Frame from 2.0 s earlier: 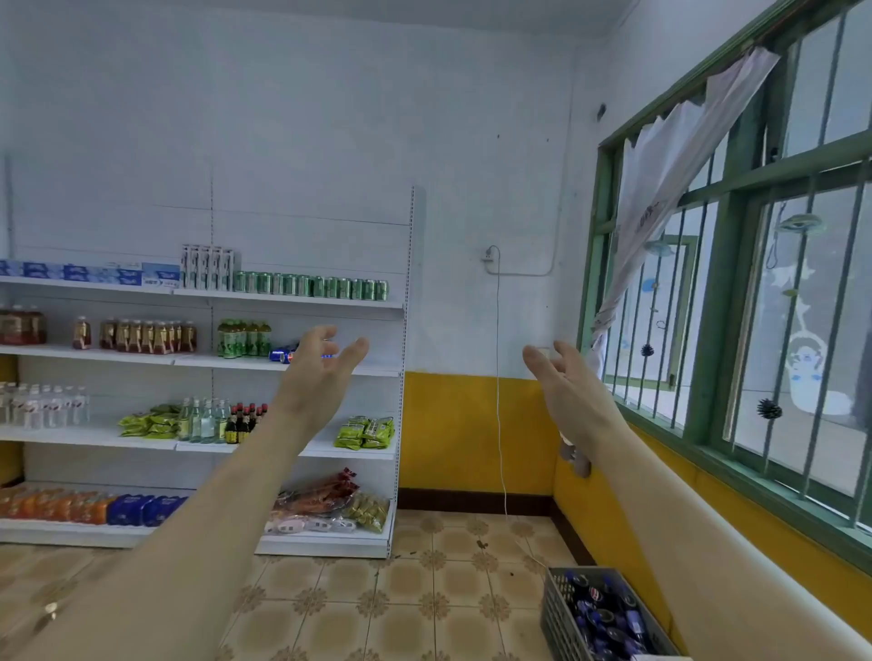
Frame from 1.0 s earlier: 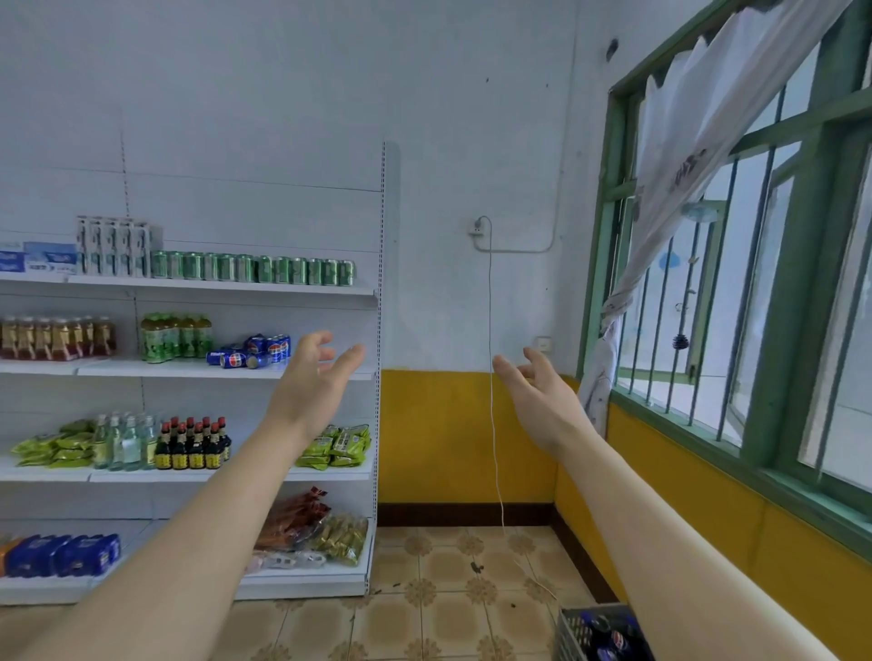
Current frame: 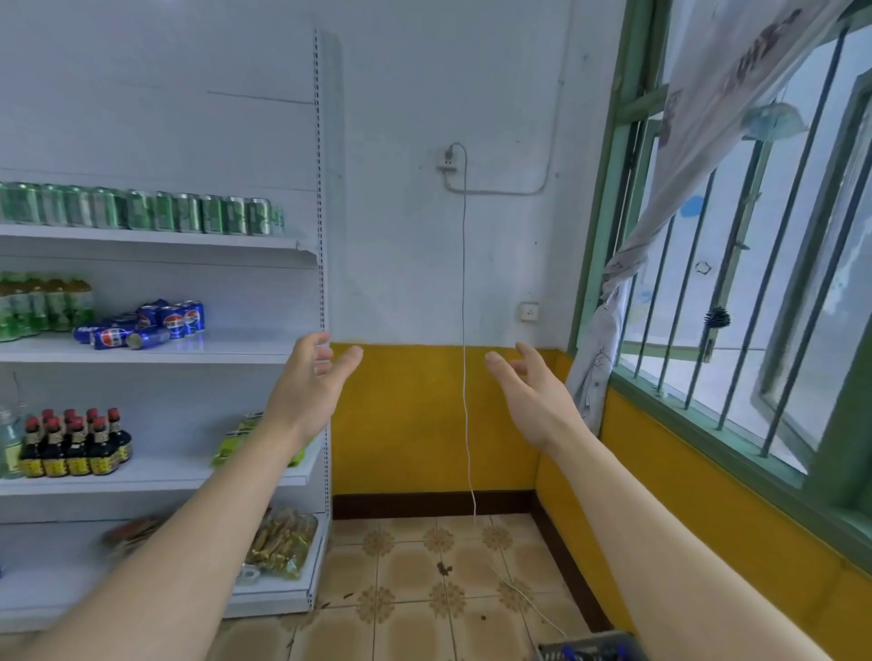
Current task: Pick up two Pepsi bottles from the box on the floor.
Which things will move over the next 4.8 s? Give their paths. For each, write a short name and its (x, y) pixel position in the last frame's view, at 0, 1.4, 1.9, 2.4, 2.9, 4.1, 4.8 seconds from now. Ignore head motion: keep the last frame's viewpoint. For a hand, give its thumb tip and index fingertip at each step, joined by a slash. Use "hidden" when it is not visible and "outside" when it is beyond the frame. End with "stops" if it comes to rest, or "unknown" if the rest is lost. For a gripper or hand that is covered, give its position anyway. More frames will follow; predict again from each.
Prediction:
Pepsi bottle with blue cap: hidden hidden hidden (635, 649) (635, 649) outside outside
left hand: (357, 340)/(332, 327) (595, 430)/(595, 423) (632, 501)/(639, 495) (639, 579)/(646, 576) outside outside outside
right hand: (493, 348)/(520, 334) (653, 454)/(689, 468) (667, 538)/(704, 549) (646, 633)/(683, 640) outside outside outside

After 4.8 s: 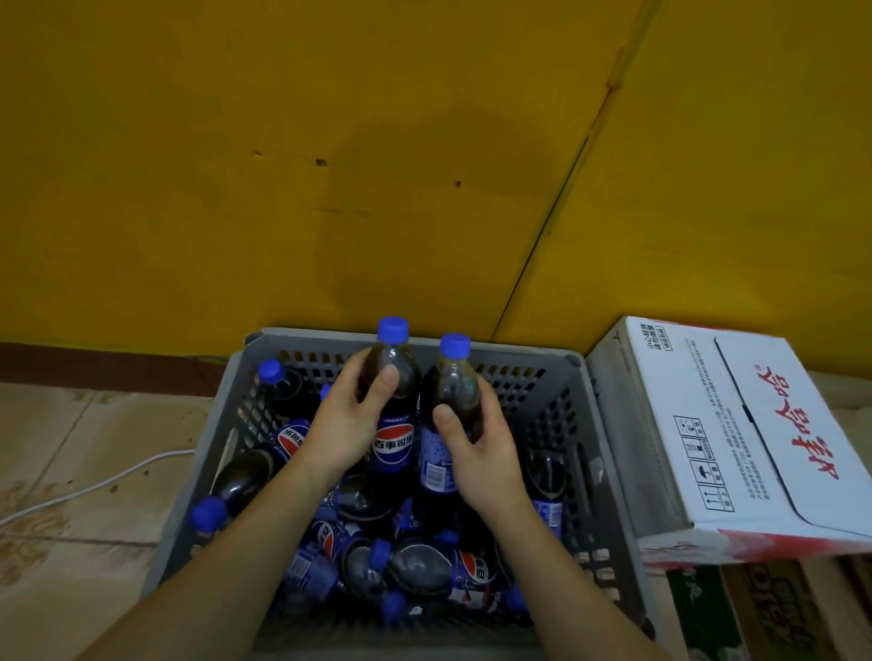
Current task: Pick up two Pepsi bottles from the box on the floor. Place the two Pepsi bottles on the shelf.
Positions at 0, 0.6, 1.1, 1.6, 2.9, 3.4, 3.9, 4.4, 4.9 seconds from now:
Pepsi bottle with blue cap: (391, 413) (406, 416) outside hidden hidden hidden hidden hidden hidden
Pepsi bottle with blue cap: (444, 433) (472, 419) hidden hidden hidden hidden hidden hidden hidden
left hand: (397, 362)/(394, 348) (423, 353)/(406, 351) outside/(480, 12) unknown
right hand: (437, 407)/(455, 373) (477, 369)/(480, 352) outside/(631, 30) unknown

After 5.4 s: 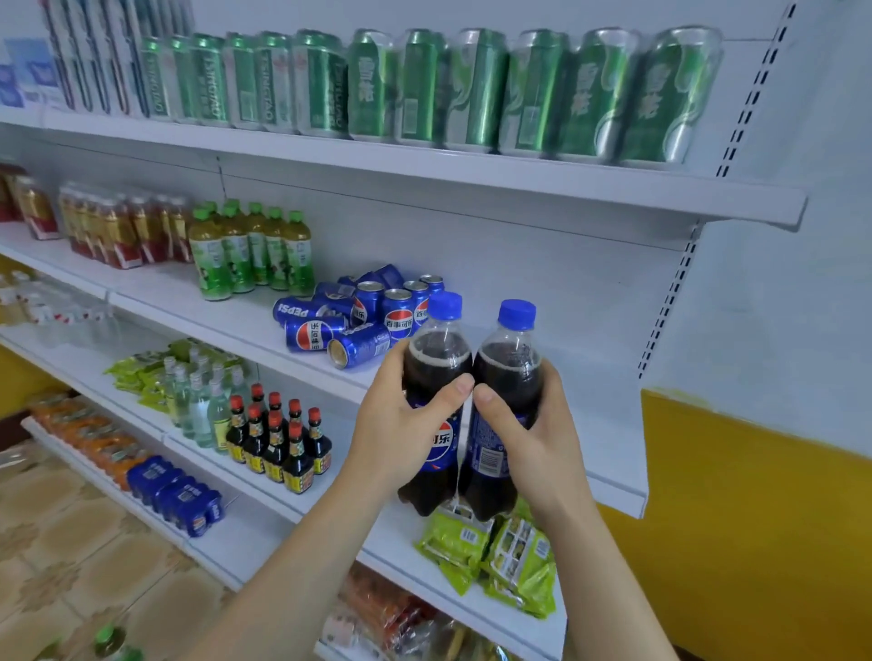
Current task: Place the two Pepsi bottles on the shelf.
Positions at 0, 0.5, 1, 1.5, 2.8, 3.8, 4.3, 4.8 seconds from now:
Pepsi bottle with blue cap: (435, 405) (439, 309) (430, 300) (437, 308) (460, 291) (459, 288) (457, 287) (449, 279)
Pepsi bottle with blue cap: (500, 412) (481, 310) (458, 302) (462, 308) (487, 294) (486, 292) (485, 290) (474, 283)
left hand: (466, 380)/(443, 345) (460, 292)/(446, 268) (446, 290)/(439, 272) (443, 323)/(436, 305) (448, 329)/(448, 320) (451, 334)/(441, 312) (455, 326)/(444, 312) (464, 301)/(460, 295)
right hand: (481, 390)/(506, 354) (466, 301)/(485, 279) (452, 298)/(472, 282) (448, 328)/(477, 303) (471, 328)/(488, 318) (469, 325)/(487, 318) (469, 325)/(490, 313) (495, 301)/(521, 298)

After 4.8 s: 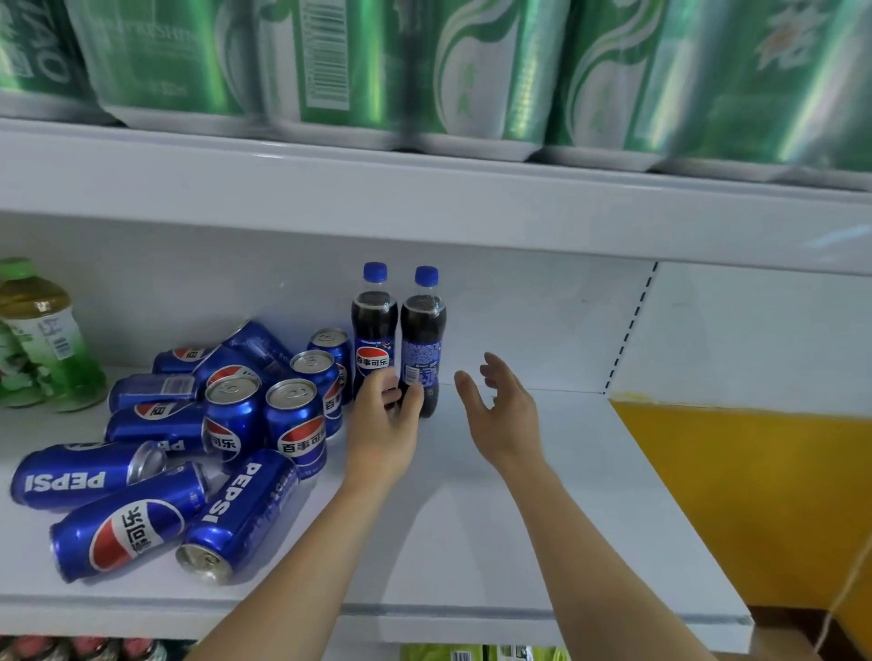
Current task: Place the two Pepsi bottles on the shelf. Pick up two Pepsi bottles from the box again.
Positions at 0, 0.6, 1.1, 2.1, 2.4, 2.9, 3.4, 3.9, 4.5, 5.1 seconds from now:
left hand: (416, 384)/(403, 373) (551, 436)/(542, 406) outside unknown
right hand: (462, 373)/(487, 353) (623, 453)/(666, 426) outside unknown

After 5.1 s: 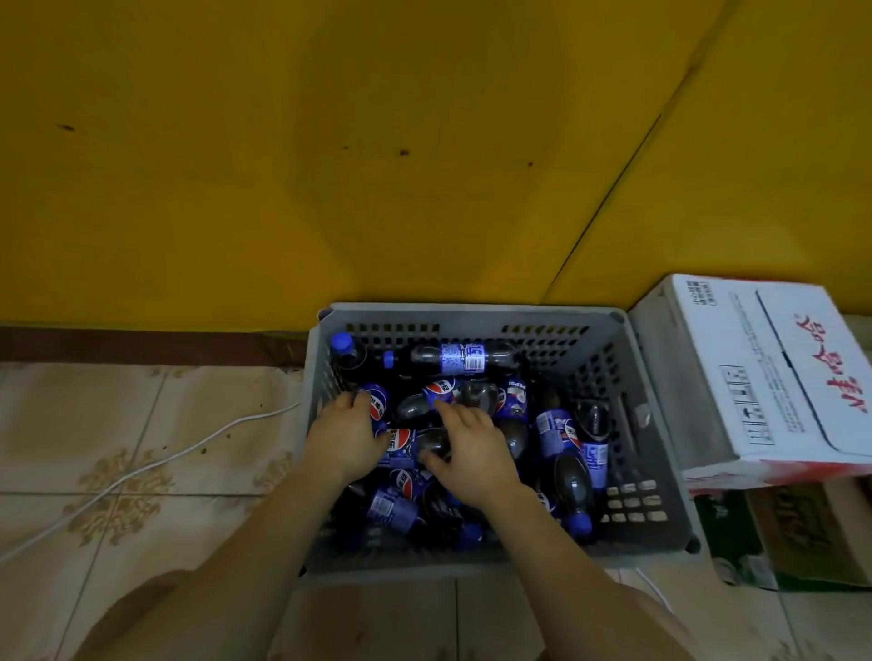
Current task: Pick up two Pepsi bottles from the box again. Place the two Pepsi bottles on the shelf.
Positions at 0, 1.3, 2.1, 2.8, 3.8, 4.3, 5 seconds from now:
Pepsi bottle with blue cap: (365, 412) (395, 409) (401, 405) (443, 360) hidden hidden hidden
Pepsi bottle with blue cap: (413, 446) (452, 424) (449, 424) (501, 373) hidden hidden hidden
left hand: (388, 432)/(366, 388) (416, 406)/(402, 343) (419, 428)/(400, 381) (443, 332)/(446, 323) unknown
right hand: (422, 448)/(440, 395) (447, 422)/(469, 380) (421, 436)/(443, 402) (511, 339)/(498, 336) unknown

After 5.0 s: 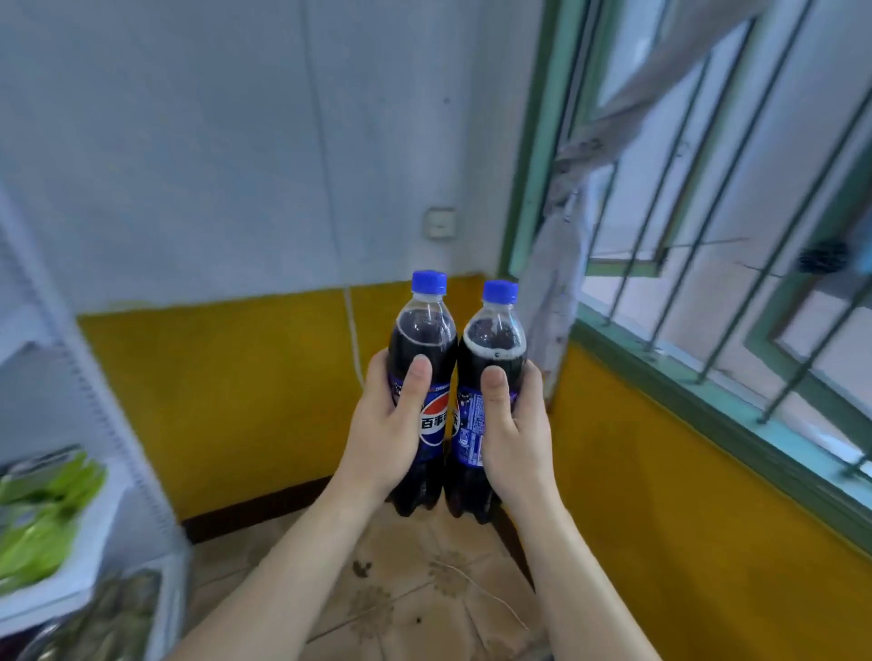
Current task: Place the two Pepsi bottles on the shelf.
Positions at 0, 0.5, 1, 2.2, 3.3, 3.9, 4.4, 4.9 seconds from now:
Pepsi bottle with blue cap: (421, 395) outside outside outside outside outside outside outside
Pepsi bottle with blue cap: (485, 403) outside outside outside outside outside outside outside
left hand: (414, 363)/(414, 345) outside outside outside outside outside outside outside
right hand: (481, 371)/(482, 351) outside outside outside outside outside outside outside

